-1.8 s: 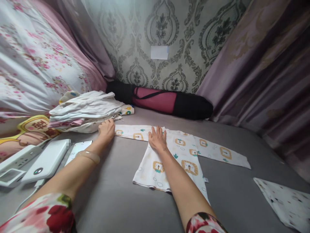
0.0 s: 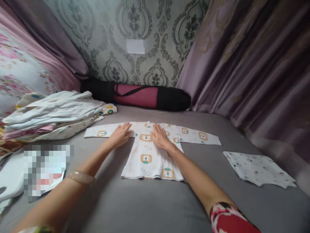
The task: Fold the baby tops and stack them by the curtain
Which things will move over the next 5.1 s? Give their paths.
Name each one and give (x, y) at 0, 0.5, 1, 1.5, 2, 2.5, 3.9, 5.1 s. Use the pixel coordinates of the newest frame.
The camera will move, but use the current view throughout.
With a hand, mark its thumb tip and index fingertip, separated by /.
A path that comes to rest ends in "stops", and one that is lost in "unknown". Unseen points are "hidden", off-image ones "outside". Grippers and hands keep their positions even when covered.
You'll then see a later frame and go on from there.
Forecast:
left hand: (130, 132)/(131, 125) (149, 131)/(147, 124) (128, 147)/(124, 151) (132, 166)/(125, 171) (129, 165)/(126, 160) (149, 146)/(151, 143) (140, 176)/(148, 163) (189, 174)/(189, 173)
right hand: (151, 132)/(152, 126) (163, 131)/(166, 124) (187, 148)/(185, 152) (188, 174)/(188, 178) (191, 173)/(189, 173) (171, 147)/(168, 146) (182, 205)/(166, 192) (187, 139)/(183, 139)

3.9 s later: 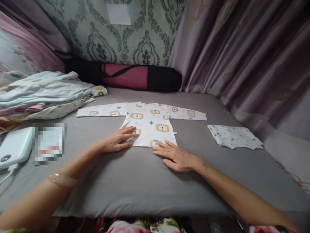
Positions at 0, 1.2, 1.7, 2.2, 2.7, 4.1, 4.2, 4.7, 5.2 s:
left hand: (131, 144)/(139, 135) (175, 142)/(175, 142) (178, 143)/(173, 133) (175, 165)/(176, 152) (118, 117)/(120, 117) (118, 112)/(122, 110) (127, 118)/(131, 116) (136, 133)/(137, 124) (127, 144)/(132, 130)
right hand: (165, 162)/(152, 154) (176, 116)/(173, 116) (153, 120)/(152, 114) (163, 125)/(165, 117) (151, 126)/(149, 125) (121, 154)/(113, 151) (134, 135)/(129, 130) (157, 137)/(157, 126) (167, 162)/(159, 151)

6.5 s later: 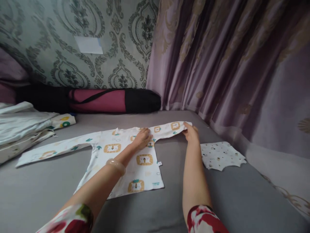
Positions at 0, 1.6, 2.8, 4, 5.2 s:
left hand: (151, 136)/(151, 131) (123, 132)/(121, 134) (114, 133)/(113, 132) (110, 136)/(113, 132) (107, 135)/(104, 134)
right hand: (182, 123)/(183, 123) (155, 114)/(146, 117) (152, 132)/(151, 132) (137, 133)/(143, 126) (129, 136)/(132, 127)

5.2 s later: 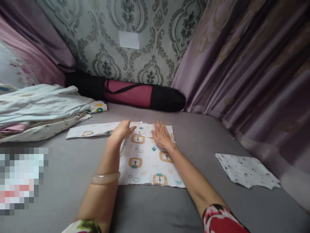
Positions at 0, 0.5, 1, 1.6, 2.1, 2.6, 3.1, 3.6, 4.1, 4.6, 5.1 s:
left hand: (135, 127)/(132, 126) (127, 125)/(126, 125) (119, 125)/(120, 125) (80, 129)/(69, 132) unknown
right hand: (154, 132)/(156, 124) (144, 134)/(145, 127) (134, 134)/(135, 127) (130, 127)/(128, 128) (125, 129)/(127, 126) (117, 134)/(126, 124) (123, 128)/(127, 119) (162, 120)/(150, 122) (160, 125)/(160, 120) (162, 129)/(164, 121) (168, 132)/(167, 124)

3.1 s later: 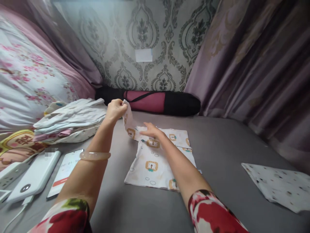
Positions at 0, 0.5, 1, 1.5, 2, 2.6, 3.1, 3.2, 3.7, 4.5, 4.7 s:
left hand: (125, 105)/(126, 108) (158, 111)/(159, 113) (145, 140)/(146, 131) (144, 139)/(145, 133) (140, 141)/(143, 140) (155, 140)/(152, 134) (152, 139)/(148, 134) (150, 139)/(148, 135) (142, 138)/(140, 139) (138, 136)/(139, 136) (138, 133)/(138, 135)
right hand: (139, 133)/(143, 124) (176, 124)/(164, 127) (174, 129)/(174, 125) (176, 134)/(178, 126) (182, 137)/(181, 129) (160, 138)/(163, 131) (163, 136)/(167, 131) (161, 133)/(163, 129) (146, 125)/(147, 127) (141, 130)/(142, 124) (138, 133)/(141, 127)

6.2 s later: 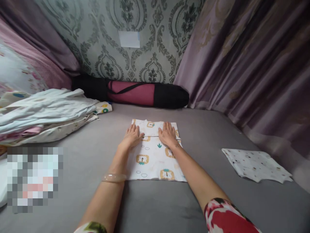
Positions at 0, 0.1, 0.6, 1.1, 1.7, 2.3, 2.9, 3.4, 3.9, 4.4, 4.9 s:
left hand: (142, 133)/(139, 127) (143, 133)/(139, 127) (141, 149)/(142, 139) (129, 158)/(131, 146) (139, 163)/(143, 157) (130, 142)/(133, 137) (129, 136)/(135, 133) (140, 127)/(142, 122) (147, 128)/(143, 121) (145, 129)/(140, 122) (143, 138)/(139, 128)
right hand: (160, 129)/(165, 123) (160, 128)/(165, 123) (164, 148)/(163, 137) (171, 176)/(165, 160) (176, 147)/(174, 151) (168, 131)/(170, 128) (173, 129)/(173, 126) (163, 128)/(162, 123) (159, 129)/(158, 123) (165, 129)/(168, 124) (164, 144)/(163, 134)

